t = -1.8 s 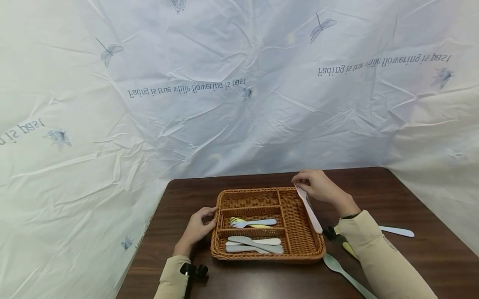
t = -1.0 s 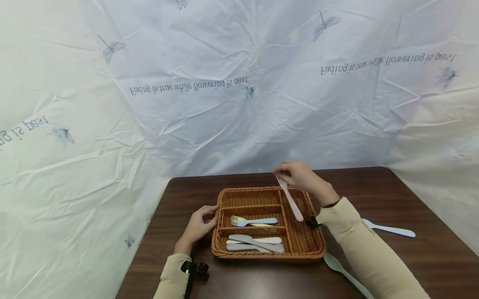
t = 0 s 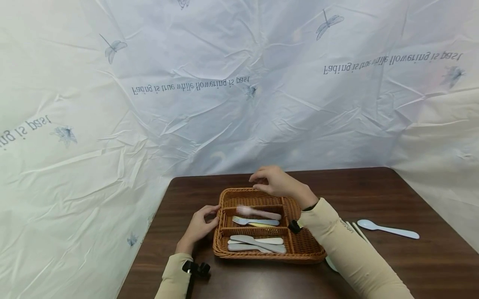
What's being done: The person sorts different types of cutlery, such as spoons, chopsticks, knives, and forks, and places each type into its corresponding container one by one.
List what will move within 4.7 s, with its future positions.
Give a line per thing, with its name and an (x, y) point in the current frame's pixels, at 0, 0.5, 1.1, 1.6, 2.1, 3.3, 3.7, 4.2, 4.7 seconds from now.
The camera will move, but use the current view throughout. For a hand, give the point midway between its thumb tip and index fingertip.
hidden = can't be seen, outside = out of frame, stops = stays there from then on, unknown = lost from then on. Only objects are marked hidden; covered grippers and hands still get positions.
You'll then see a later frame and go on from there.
pink plastic fork: (258, 213) (256, 224) stops
right hand: (253, 186) (255, 186) (263, 185) (280, 183) (293, 182) (321, 186) (338, 191) (356, 204) (360, 210)

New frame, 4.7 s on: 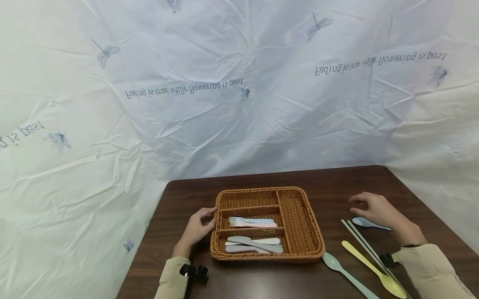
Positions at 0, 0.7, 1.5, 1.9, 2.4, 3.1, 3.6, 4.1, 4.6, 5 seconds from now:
light blue plastic spoon: (379, 227) (379, 227) (365, 223) (365, 224) (363, 220) (350, 204) (329, 191) (310, 183) (293, 181) (281, 178)
right hand: (354, 208) (358, 215) (360, 226) (363, 227) (362, 225) (346, 206) (326, 195) (306, 186) (287, 184) (276, 181)

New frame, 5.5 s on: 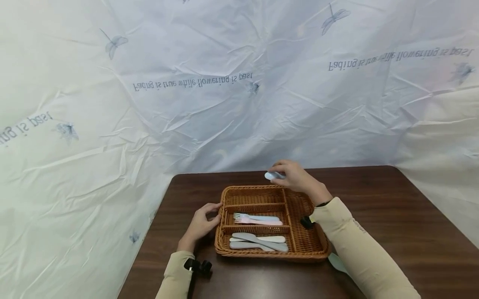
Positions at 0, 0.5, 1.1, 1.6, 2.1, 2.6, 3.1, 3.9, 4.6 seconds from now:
light blue plastic spoon: (278, 177) (266, 175) (256, 176) (259, 198) (259, 204) stops
right hand: (271, 178) (258, 178) (249, 178) (248, 181) (250, 180) (257, 181) (272, 184) (292, 189) (309, 194)

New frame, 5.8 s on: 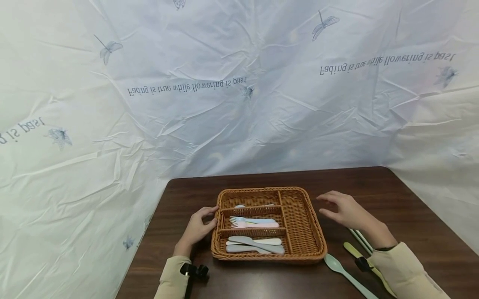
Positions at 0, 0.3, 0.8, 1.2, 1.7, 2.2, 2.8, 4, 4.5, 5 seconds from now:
yellow plastic spoon: (373, 269) (373, 269) (373, 269) (373, 269) (373, 269) (373, 269) (376, 271) (370, 257) (364, 253) (354, 242)
right hand: (321, 207) (327, 213) (336, 226) (340, 234) (342, 239) (343, 246) (346, 249) (345, 246) (340, 238) (332, 231)

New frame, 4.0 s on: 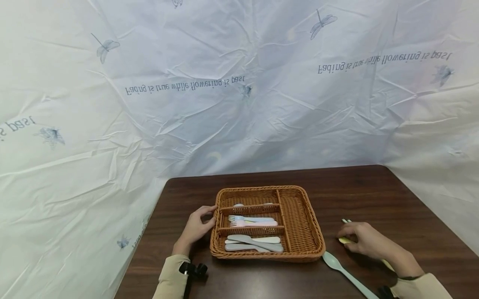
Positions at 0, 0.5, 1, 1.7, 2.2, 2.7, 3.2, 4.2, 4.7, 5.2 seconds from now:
yellow plastic spoon: (367, 252) (361, 246) (352, 238) (340, 227) (325, 217) (312, 211) (299, 206) (275, 199) (266, 195) (259, 195)
right hand: (343, 244) (338, 236) (331, 229) (320, 218) (305, 211) (293, 205) (280, 201) (257, 195) (247, 191) (240, 190)

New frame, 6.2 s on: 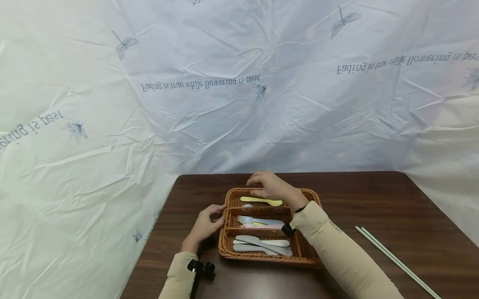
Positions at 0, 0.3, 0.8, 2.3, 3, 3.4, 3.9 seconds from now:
right hand: (249, 191) (251, 192) (260, 191) (312, 205) (330, 217) (336, 222) (339, 229)

